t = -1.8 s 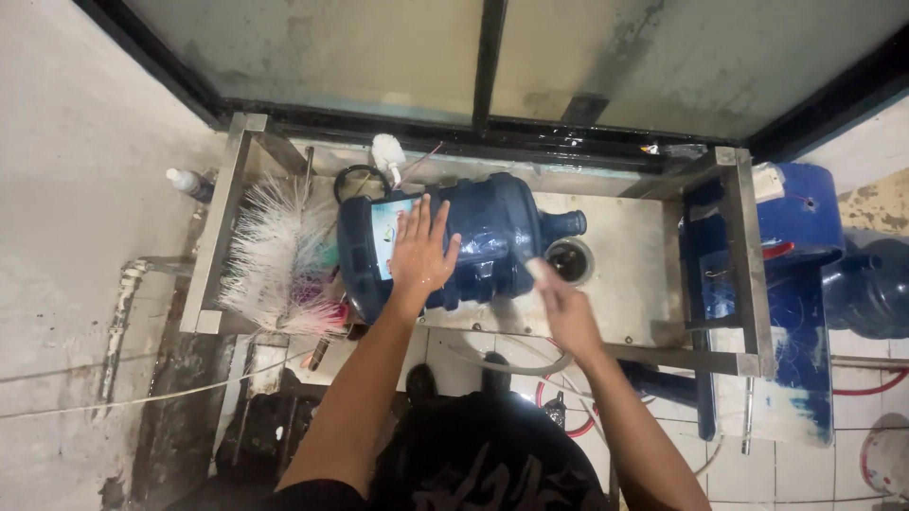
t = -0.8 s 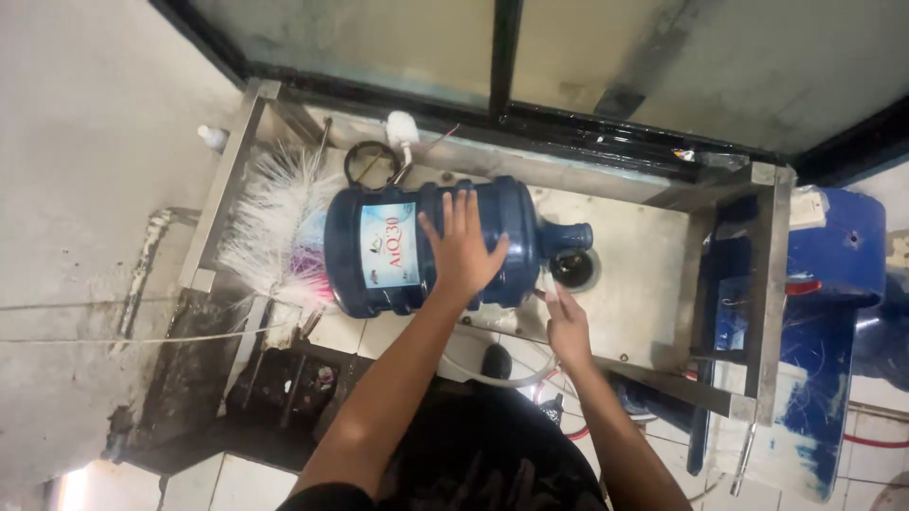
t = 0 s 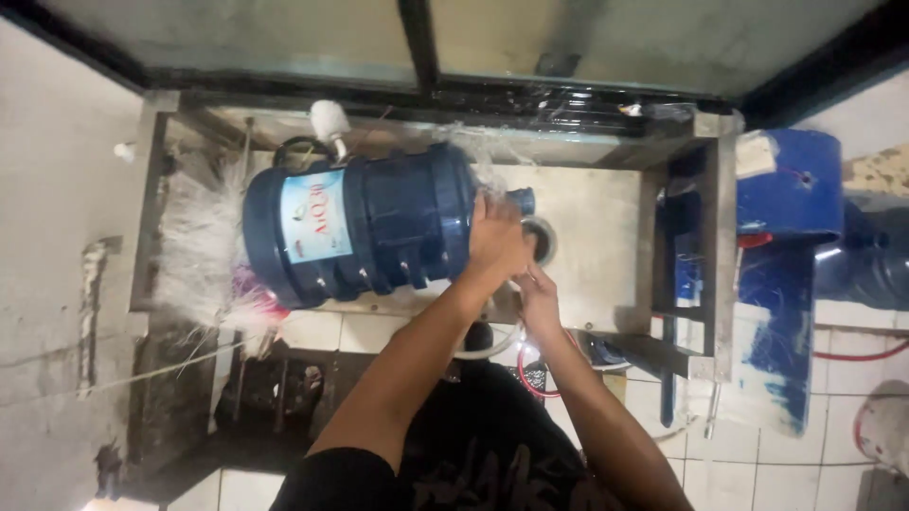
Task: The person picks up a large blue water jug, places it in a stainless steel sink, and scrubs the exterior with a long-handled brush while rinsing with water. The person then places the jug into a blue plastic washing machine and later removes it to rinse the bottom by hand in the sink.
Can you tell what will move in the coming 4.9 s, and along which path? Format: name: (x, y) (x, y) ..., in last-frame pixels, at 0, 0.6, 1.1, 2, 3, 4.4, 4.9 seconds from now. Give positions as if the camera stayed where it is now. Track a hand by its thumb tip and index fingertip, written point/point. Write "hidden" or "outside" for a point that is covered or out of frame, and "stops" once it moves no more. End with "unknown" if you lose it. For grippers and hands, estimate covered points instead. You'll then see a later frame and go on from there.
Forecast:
large blue water jug with label: (369, 227) (372, 203) (364, 232) (337, 221) (380, 230) (354, 219) (386, 202)
white water hose: (504, 345) (554, 352) (525, 423) (454, 457) (521, 442) (497, 400) (491, 303)
left hand: (529, 237)/(508, 204) (532, 198)/(538, 176) (453, 220)/(438, 192) (442, 322)/(478, 305) (492, 336)/(506, 314) (455, 344)/(485, 322) (461, 329)/(499, 321)
right hand: (519, 274)/(515, 256) (562, 284)/(555, 255) (489, 332)/(485, 289) (464, 379)/(474, 347) (509, 355)/(516, 334) (533, 317)/(523, 312) (519, 195)/(514, 200)

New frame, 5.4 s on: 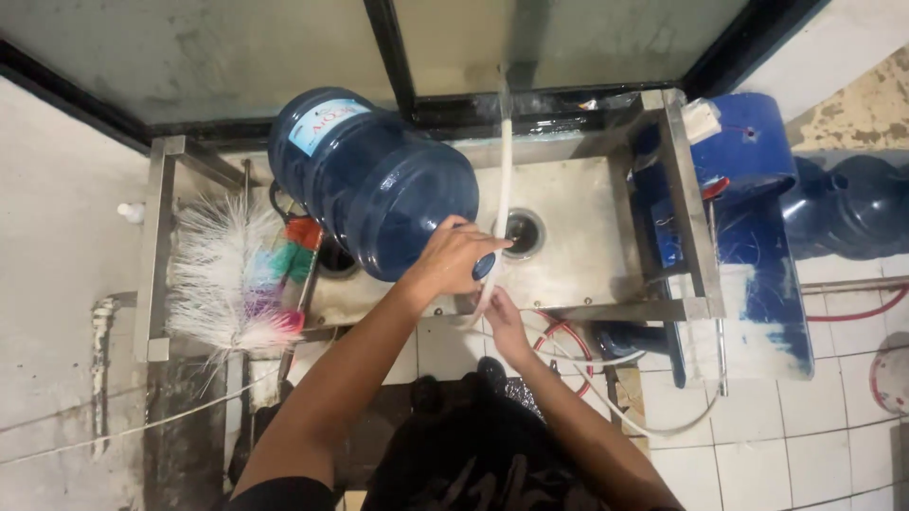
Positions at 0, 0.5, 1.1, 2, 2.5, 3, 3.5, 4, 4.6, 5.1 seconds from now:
large blue water jug with label: (375, 186) (374, 182) (377, 178) (364, 258) outside outside outside outside outside outside
white water hose: (494, 270) (531, 282) (538, 276) (513, 258) stops
left hand: (479, 282)/(510, 244) (471, 266)/(482, 241) (461, 275)/(475, 252) (163, 240)/(171, 233) (622, 467)/(644, 420) (784, 460)/(777, 462) (729, 420)/(698, 416) (733, 412)/(693, 393) (733, 411)/(690, 398) (742, 415)/(720, 411)
right hand: (484, 307)/(483, 284) (534, 215)/(530, 225) (525, 181)/(542, 159) (592, 409)/(586, 398) outside outside outside outside outside outside

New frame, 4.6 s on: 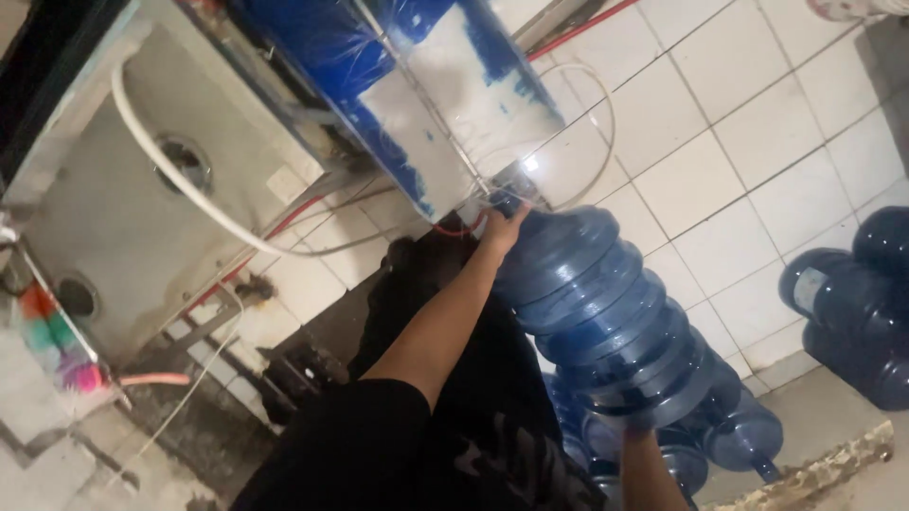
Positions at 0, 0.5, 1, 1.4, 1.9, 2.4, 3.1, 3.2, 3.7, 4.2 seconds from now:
large blue water jug with label: (599, 312) (590, 325) (586, 330) (593, 318) (584, 316) (555, 259) (513, 193) (480, 162) (426, 113) (442, 106)
left hand: (528, 202)/(500, 204) (531, 204)/(524, 206) (530, 204)/(524, 201) (531, 202)/(511, 200) (518, 206)/(487, 204) (483, 155)/(465, 160) (436, 81)/(410, 82) (425, 62)/(379, 35) outside outside
right hand: (641, 347)/(622, 332) (623, 364)/(605, 347) (626, 360)/(609, 341) (628, 357)/(611, 340) (622, 345)/(606, 328) (604, 288)/(587, 274) (576, 228)/(564, 211) (537, 207)/(525, 194) (513, 179)/(532, 165) (509, 174)/(549, 175)

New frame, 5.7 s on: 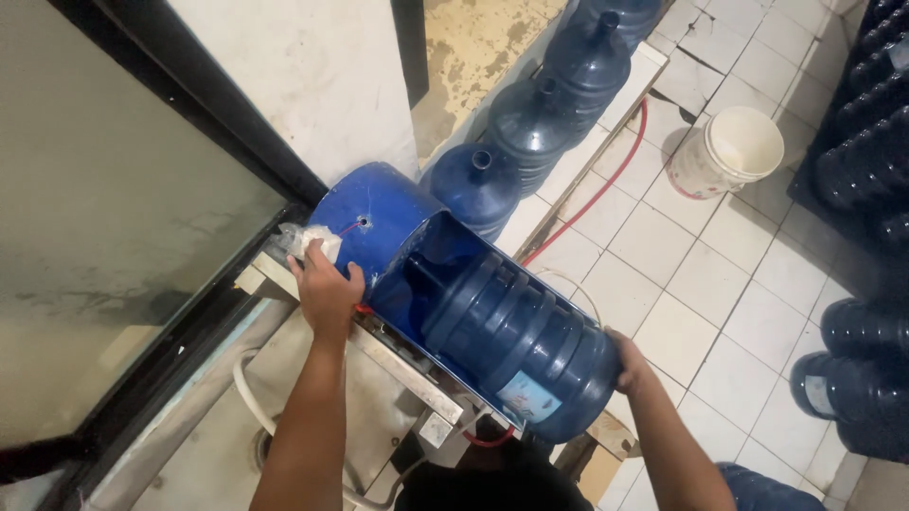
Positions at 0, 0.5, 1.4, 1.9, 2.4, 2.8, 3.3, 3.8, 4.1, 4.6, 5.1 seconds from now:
left hand: (350, 262)/(317, 238) (335, 260)/(315, 239) (324, 261)/(310, 237) (514, 316)/(483, 284) (499, 317)/(492, 279) (500, 302)/(494, 272) (491, 298)/(490, 266) (493, 298)/(493, 269) (491, 297)/(493, 271) stops
right hand: (613, 328)/(592, 337) (592, 353)/(604, 347) (624, 340)/(597, 334) (580, 410)/(552, 431) (588, 354)/(626, 355) (614, 378)/(645, 360) (600, 331)/(611, 329) (584, 368)/(616, 351) (581, 370)/(613, 346) (628, 355)/(602, 342) (601, 369)/(600, 369)

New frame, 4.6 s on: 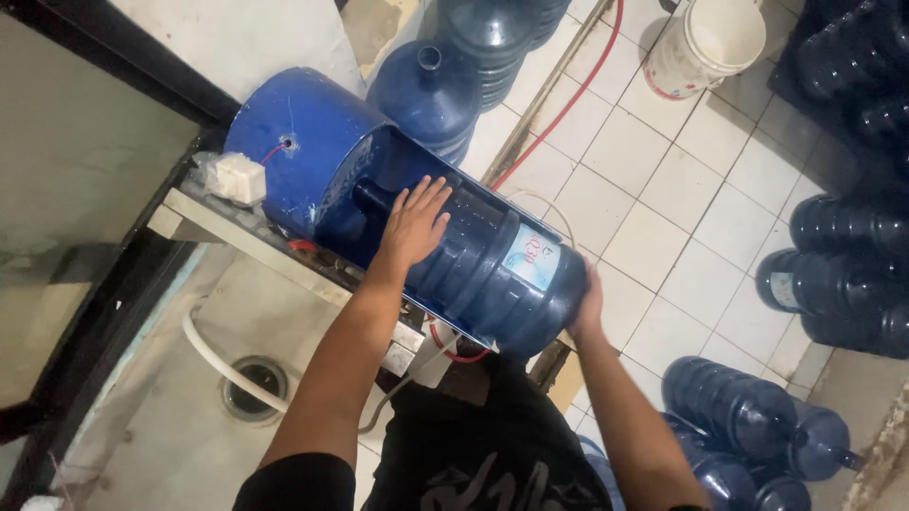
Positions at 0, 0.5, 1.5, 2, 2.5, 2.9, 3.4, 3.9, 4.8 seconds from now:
right hand: (596, 267)/(570, 256) (567, 284)/(567, 284) (578, 245)/(556, 250) (549, 286)/(584, 255) (527, 333)/(561, 298) (567, 238)/(555, 244) (523, 332)/(575, 301) (573, 250)/(575, 244) (581, 246)/(570, 250)

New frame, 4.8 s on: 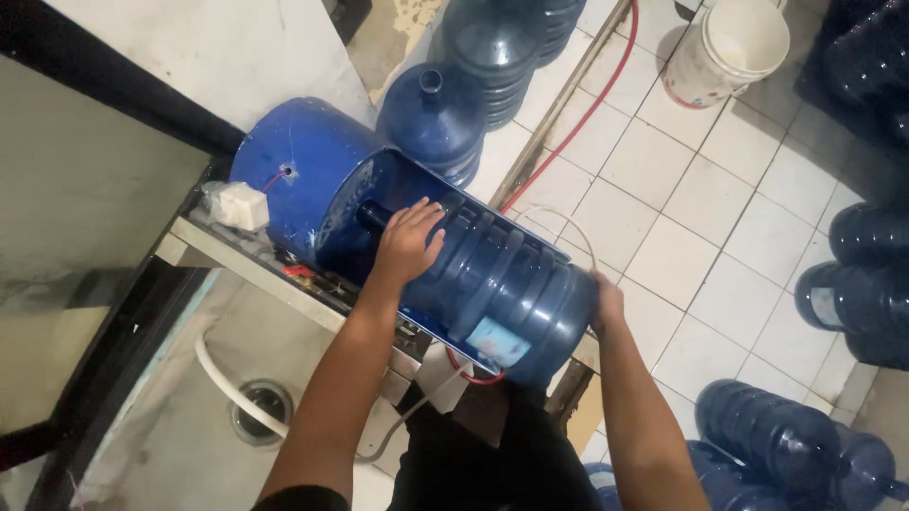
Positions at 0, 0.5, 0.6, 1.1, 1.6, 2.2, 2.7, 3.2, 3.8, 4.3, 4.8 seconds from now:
left hand: (441, 234)/(442, 213) (444, 234)/(444, 215) (444, 234)/(443, 215) (444, 236)/(443, 213) (445, 236)/(446, 212) (444, 236)/(443, 209) (446, 237)/(443, 210) (446, 237)/(445, 210) (344, 201)/(341, 209) (265, 230)/(227, 197) (459, 228)/(410, 206)
right hand: (593, 267)/(582, 271) (584, 369)/(581, 354) (576, 338)/(601, 317) (573, 348)/(549, 343) (586, 291)/(553, 301) (580, 271)/(583, 268) (571, 299)/(604, 280) (519, 382)/(572, 359) (578, 269)/(597, 268) (573, 265)/(592, 265) (563, 314)/(540, 317)

